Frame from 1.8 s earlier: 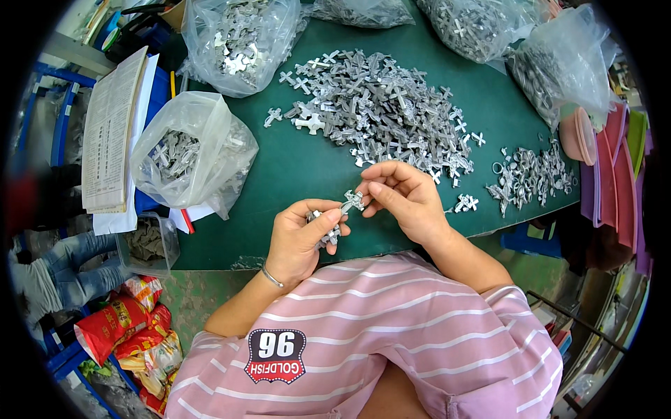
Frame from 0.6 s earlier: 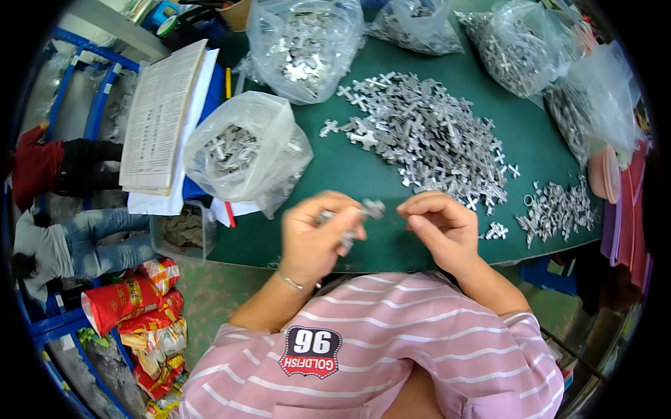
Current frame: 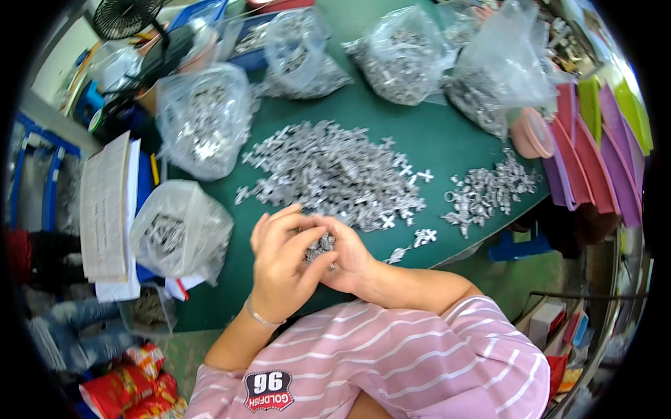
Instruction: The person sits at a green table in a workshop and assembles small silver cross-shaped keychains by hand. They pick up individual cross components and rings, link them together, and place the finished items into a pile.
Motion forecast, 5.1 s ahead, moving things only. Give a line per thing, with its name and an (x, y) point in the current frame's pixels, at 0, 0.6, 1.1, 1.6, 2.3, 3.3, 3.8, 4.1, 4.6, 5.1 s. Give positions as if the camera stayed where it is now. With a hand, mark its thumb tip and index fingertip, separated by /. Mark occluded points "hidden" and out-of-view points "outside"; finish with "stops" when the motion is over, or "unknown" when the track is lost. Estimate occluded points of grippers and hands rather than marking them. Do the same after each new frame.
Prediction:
silver leaf-shaped pendant: (396, 255) (396, 255) (396, 255) (396, 255) (429, 231) hidden hidden hidden hidden hidden
small bunch of silver crosses: hidden hidden hidden hidden hidden hidden (362, 256) (354, 247) (321, 260) (319, 266)
silver cross pendant: hidden hidden hidden hidden hidden hidden hidden hidden (391, 226) (368, 235)
left hand: (323, 249)/(319, 233) (275, 243)/(272, 241) (341, 168)/(335, 152) (346, 213)/(334, 193) (323, 225)/(313, 214) (325, 256)/(328, 251) (329, 232)/(373, 246) (304, 225)/(362, 233) (297, 233)/(327, 238) (283, 227)/(346, 227)
right hand: (320, 214)/(302, 223) (440, 23)/(431, 23) (339, 217)/(359, 175) (347, 259)/(337, 246) (437, 236)/(440, 232) (425, 215)/(429, 203) (396, 224)/(388, 209) (415, 197)/(413, 185) (400, 219)/(398, 214) (384, 224)/(375, 222)

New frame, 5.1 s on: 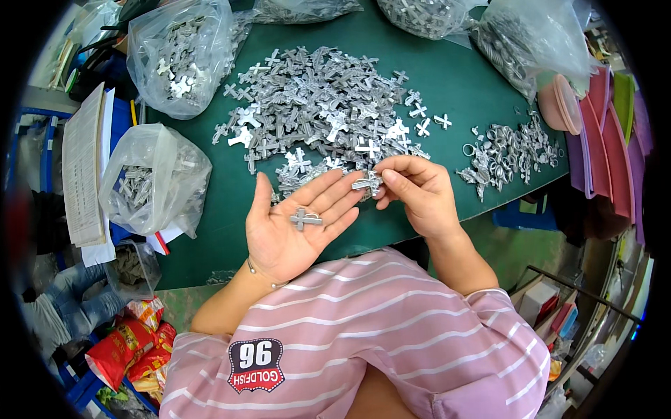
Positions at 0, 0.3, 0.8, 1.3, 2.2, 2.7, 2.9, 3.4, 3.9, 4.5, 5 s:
small bunch of silver crosses: (305, 219) (311, 220) (314, 222) (315, 222) (322, 225) (318, 228) (319, 228) (159, 214) (236, 214) (287, 206) (271, 206)
silver cross pendant: (368, 183) (350, 203) (330, 217) (331, 217) hidden hidden hidden hidden hidden hidden hidden
silver cross pendant: hidden hidden (367, 155) (362, 181) hidden hidden hidden hidden hidden hidden hidden
silver cross pendant: hidden hidden hidden hidden (349, 178) (345, 200) (347, 201) hidden hidden hidden hidden
left hand: (263, 171)/(341, 171) (271, 172)/(347, 176) (271, 177)/(341, 179) (270, 177)/(339, 179) (316, 205)/(329, 198) (322, 205)/(330, 202) (323, 206)/(331, 202) (184, 188)/(176, 181) (264, 196)/(269, 192) (310, 195)/(314, 185) (285, 191)/(288, 186)
right hand: (388, 172)/(377, 167) (371, 208)/(364, 199) (379, 156)/(375, 150) (381, 168)/(364, 167) (352, 178)/(362, 167) (363, 180)/(354, 186) (364, 181)/(354, 186) (374, 183)/(368, 178) (373, 141)/(376, 129) (354, 161)/(353, 160) (348, 177)/(330, 164)

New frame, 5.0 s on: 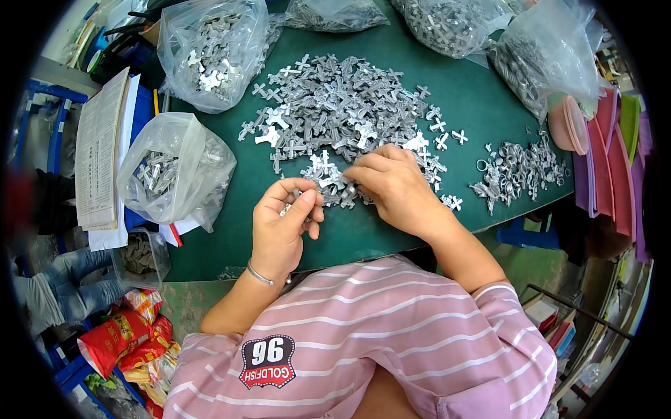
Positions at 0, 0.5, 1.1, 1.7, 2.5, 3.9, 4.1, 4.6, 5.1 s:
small bunch of silver crosses: (295, 205) (311, 223) (323, 236) (327, 236) (298, 234) (322, 237) (324, 239) (329, 236) (306, 230)
silver cross pendant: hidden hidden (366, 190) (347, 211) hidden hidden hidden hidden hidden
left hand: (310, 192)/(312, 187) (333, 209)/(341, 202) (318, 211)/(333, 213) (332, 216)/(339, 213) (303, 211)/(310, 212) (323, 216)/(328, 217) (327, 216)/(333, 216) (327, 213)/(335, 215) (308, 209)/(311, 207)
right hand: (369, 184)/(354, 170) (369, 190)/(359, 188) (373, 193)/(369, 184) (363, 200)/(353, 199) (358, 220)/(362, 211) (343, 212)/(341, 206) (346, 209)/(345, 205) (348, 207)/(349, 204) (357, 213)/(355, 209)

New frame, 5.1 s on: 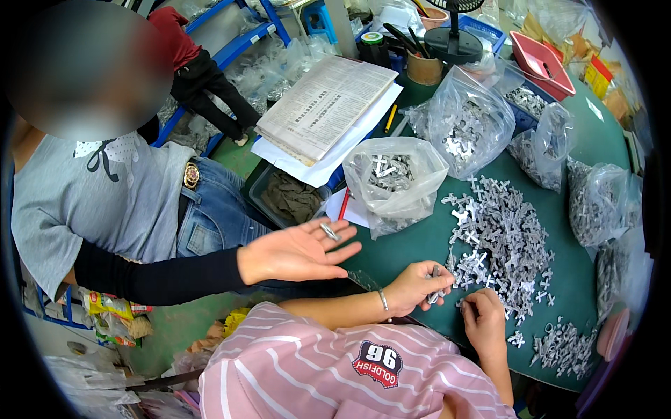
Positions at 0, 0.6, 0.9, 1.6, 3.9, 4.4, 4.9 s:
small bunch of silver crosses: (435, 291) (412, 282) (417, 283) (355, 239) (329, 249) stops
left hand: (450, 280)/(448, 280) (427, 282)/(422, 277) (427, 284)/(423, 279) (367, 244)/(360, 236) (339, 235)/(342, 233) (336, 233)/(344, 230) (311, 221)/(342, 228)
right hand: (470, 305)/(472, 301) (477, 325)/(478, 319) stops

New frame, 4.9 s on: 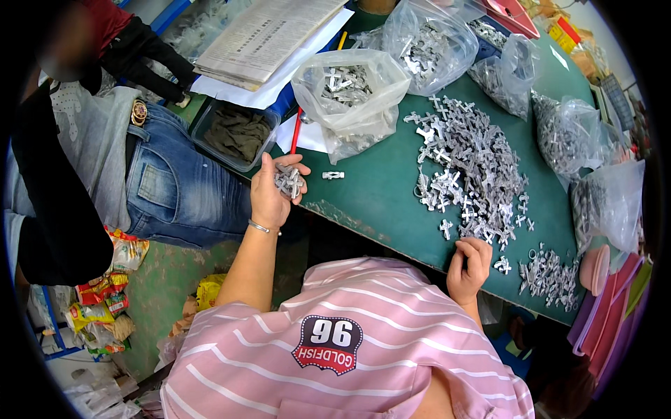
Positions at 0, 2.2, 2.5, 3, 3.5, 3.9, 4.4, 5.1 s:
large ornate silver cross: hidden hidden hidden (457, 193) (463, 180) (431, 166) (436, 189) hidden
left hand: (263, 154)/(298, 157) (449, 195)/(455, 184) (454, 201)/(453, 194) (449, 185)/(453, 187) (451, 172)/(457, 175) (425, 140)/(454, 155) (432, 146)/(475, 182) (418, 30)/(433, 40)

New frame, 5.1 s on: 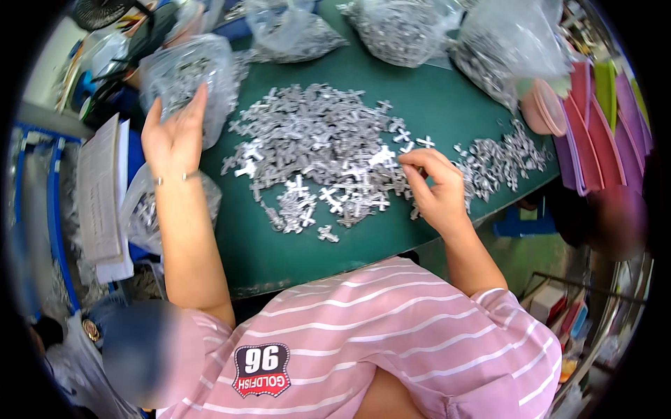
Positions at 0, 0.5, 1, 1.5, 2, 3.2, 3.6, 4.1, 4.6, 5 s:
large ornate silver cross: hidden hidden hidden (297, 198) (301, 195) (285, 220) (288, 220) (288, 218) hidden hidden
large ornate silver cross: hidden hidden hidden (338, 189) (327, 190) (284, 214) (289, 216) (288, 215) (284, 223) hidden
left hand: (163, 97)/(190, 81) (346, 195)/(356, 183) (355, 180)/(358, 166) (275, 198)/(296, 186) (257, 189)/(298, 182) (259, 187)/(303, 180) (270, 194)/(300, 183) (271, 191)/(301, 182) (286, 181)/(287, 195) (319, 185)/(323, 168)
right hand: (410, 167)/(407, 161) (383, 163)/(392, 159) (396, 177)/(387, 165) (348, 177)/(340, 170) (342, 170)/(327, 173) (313, 198)/(308, 190) (326, 145)/(328, 130) (351, 122)/(347, 127) (363, 183)/(366, 176) (387, 224)/(387, 216)

